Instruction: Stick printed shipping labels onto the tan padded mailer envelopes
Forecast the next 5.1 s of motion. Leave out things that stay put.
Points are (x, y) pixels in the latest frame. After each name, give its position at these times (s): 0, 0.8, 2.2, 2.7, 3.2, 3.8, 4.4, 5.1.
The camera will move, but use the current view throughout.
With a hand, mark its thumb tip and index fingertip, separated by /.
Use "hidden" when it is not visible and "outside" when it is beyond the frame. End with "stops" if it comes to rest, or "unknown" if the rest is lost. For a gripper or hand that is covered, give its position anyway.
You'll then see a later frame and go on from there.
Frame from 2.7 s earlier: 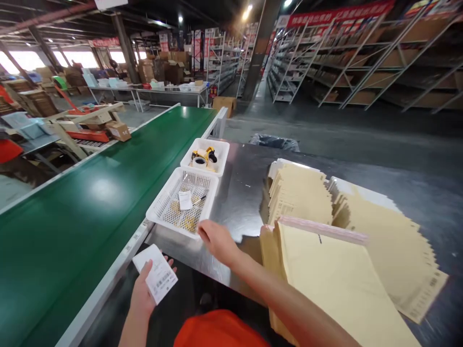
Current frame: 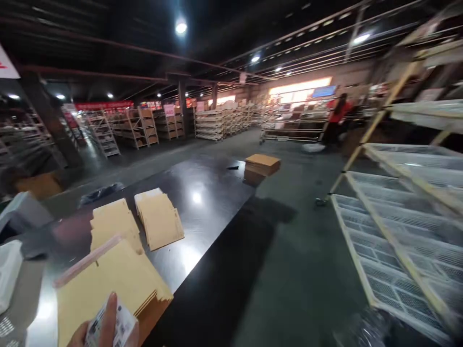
strip of printed shipping labels: hidden (175, 326) outside outside outside (64, 318) (69, 321) (75, 313)
white shipping label: hidden hidden (161, 313) (181, 265) (72, 284) (89, 287) stops

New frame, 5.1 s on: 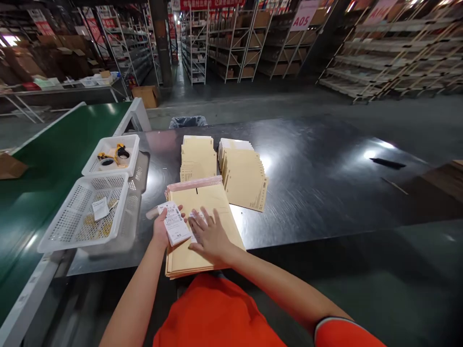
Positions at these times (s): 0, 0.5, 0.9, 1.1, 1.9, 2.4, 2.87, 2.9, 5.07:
strip of printed shipping labels: (174, 224) (171, 225) (167, 228) (159, 231) (164, 239) (220, 258) (228, 292) (225, 292) (81, 241)
white shipping label: (197, 227) (197, 227) (206, 233) (208, 230) (255, 241) stops
tan padded mailer: (201, 225) (200, 228) (201, 227) (202, 224) (254, 236) (260, 233) stops
white paper slip: hidden hidden hidden hidden hidden (210, 226) (229, 277) (227, 278) hidden
left hand: (168, 210)/(177, 206) (166, 212)/(178, 208) (161, 212)/(173, 206) (154, 215)/(166, 207) (171, 227)/(169, 221) (221, 249)/(234, 255) (204, 298)/(215, 305) (197, 297)/(208, 300) (72, 239)/(83, 225)
right hand: (191, 242)/(194, 217) (227, 236)/(232, 223) (229, 236)/(232, 224) (232, 235)/(234, 222) (280, 249)/(282, 244) (276, 224)/(269, 218) (243, 245)/(242, 256) (243, 248)/(243, 256) unknown

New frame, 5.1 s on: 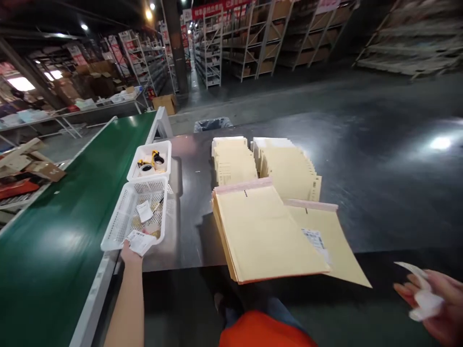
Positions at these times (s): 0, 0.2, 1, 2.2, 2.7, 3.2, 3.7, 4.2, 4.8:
strip of printed shipping labels: (139, 242) (151, 252) outside outside (301, 328) (305, 304) (308, 284) (311, 268) (267, 338)
white shipping label: (315, 243) (315, 243) (315, 243) (315, 243) (315, 243) (321, 253) (308, 234) (315, 234) (315, 234)
tan padded mailer: (324, 241) (324, 241) (324, 241) (324, 241) (324, 241) (323, 246) (310, 227) (324, 228) (324, 228)
white shipping label: hidden hidden hidden hidden (306, 326) (310, 299) (314, 278) (317, 260) (317, 212)
left hand: (132, 240)/(139, 227) (144, 233)/(152, 224) outside (229, 311)/(238, 310) outside unknown

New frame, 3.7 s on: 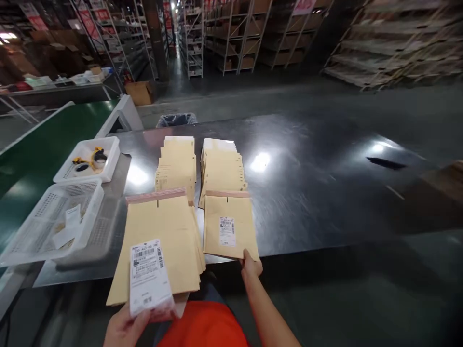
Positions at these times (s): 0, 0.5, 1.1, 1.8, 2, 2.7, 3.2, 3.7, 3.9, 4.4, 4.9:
strip of printed shipping labels: (143, 298) (158, 280) outside (148, 301) (145, 302) (132, 293) (131, 305) (146, 308) (165, 299) (186, 336) (160, 296)
tan padded mailer: (229, 226) (219, 231) (219, 231) (219, 231) (219, 231) hidden hidden hidden hidden hidden hidden
tan padded mailer: (156, 241) (156, 241) (156, 241) (156, 241) (156, 241) (226, 216) (210, 238) stops
white shipping label: (144, 290) (158, 273) (175, 224) (157, 250) (162, 249) (224, 225) (224, 239) stops
white shipping label: hidden hidden hidden hidden hidden hidden hidden hidden (154, 264) (161, 245) (159, 244)
right hand: (243, 246)/(250, 252) (177, 293)/(173, 264) (182, 218)/(183, 225) (145, 262)/(148, 232) (154, 295)/(145, 263) (226, 246)/(218, 240) (144, 319)/(138, 300) (154, 285)/(154, 290) (156, 235)/(155, 239) (159, 230)/(158, 219) (153, 286)/(145, 256)

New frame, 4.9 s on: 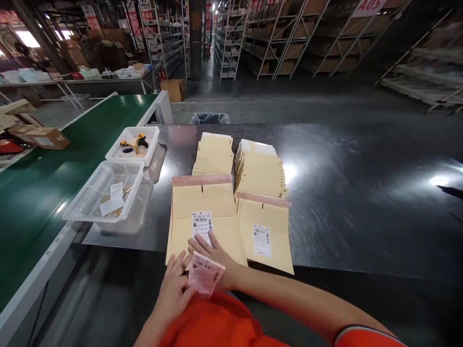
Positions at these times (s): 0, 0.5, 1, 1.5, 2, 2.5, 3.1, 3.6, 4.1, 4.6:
strip of printed shipping labels: (205, 275) (213, 275) (211, 258) (224, 265) (215, 269) (233, 289) (195, 278) (208, 272) (208, 296) (198, 268)
tan padded mailer: (205, 221) (242, 197) (278, 208) (266, 230) (266, 230) (266, 230) (266, 230) (266, 230) hidden hidden
white shipping label: (203, 228) (243, 221) (286, 213) (262, 235) (262, 235) (262, 235) (262, 235) (262, 235) hidden hidden
tan padded mailer: hidden (203, 215) (203, 215) (203, 215) (203, 215) (203, 215) (203, 215) (243, 183) (270, 227) (276, 231)
white shipping label: hidden hidden hidden (229, 264) (217, 267) (206, 224) (207, 223) (237, 227) (269, 232) (270, 239)
left hand: (194, 283)/(196, 289) (201, 278)/(206, 280) (205, 268)/(203, 273) (222, 286)/(228, 284) (208, 249)/(210, 256) (224, 326)/(225, 329) (186, 274)/(191, 282) (197, 270)/(203, 277) (203, 295)/(208, 309) (176, 278)/(153, 243)
right hand: (197, 264)/(190, 236) (286, 235)/(277, 222) (309, 251)/(302, 237) (264, 238)/(250, 223) (215, 245)/(213, 249) (202, 205)/(202, 205) (199, 255)/(196, 223) (281, 221)/(272, 206) (257, 245)/(251, 238) (214, 270)/(218, 264)

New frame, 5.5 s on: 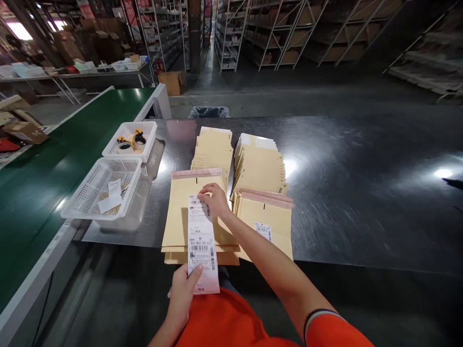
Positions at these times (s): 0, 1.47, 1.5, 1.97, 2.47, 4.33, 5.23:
strip of printed shipping labels: (203, 260) (222, 304) (225, 305) (186, 267) (164, 285) hidden (229, 299)
tan padded mailer: (198, 209) (256, 185) (254, 182) (266, 228) stops
white shipping label: (200, 215) hidden hidden (264, 232) (262, 233) (262, 233) hidden
tan padded mailer: hidden (200, 208) (200, 208) (200, 208) (202, 215) (200, 221) (211, 197)
white shipping label: hidden hidden hidden (186, 265) (161, 283) (203, 228) hidden
left hand: (203, 261)/(205, 265) (196, 283)/(201, 289) (197, 284)/(202, 289) (184, 268)/(180, 259) (166, 298)/(161, 284) unknown
right hand: (198, 197)/(199, 199) (276, 221)/(264, 207) (288, 223)/(277, 208) (256, 249)/(253, 240) (220, 249)/(211, 243) (201, 212)/(202, 207) (229, 233)/(217, 226)

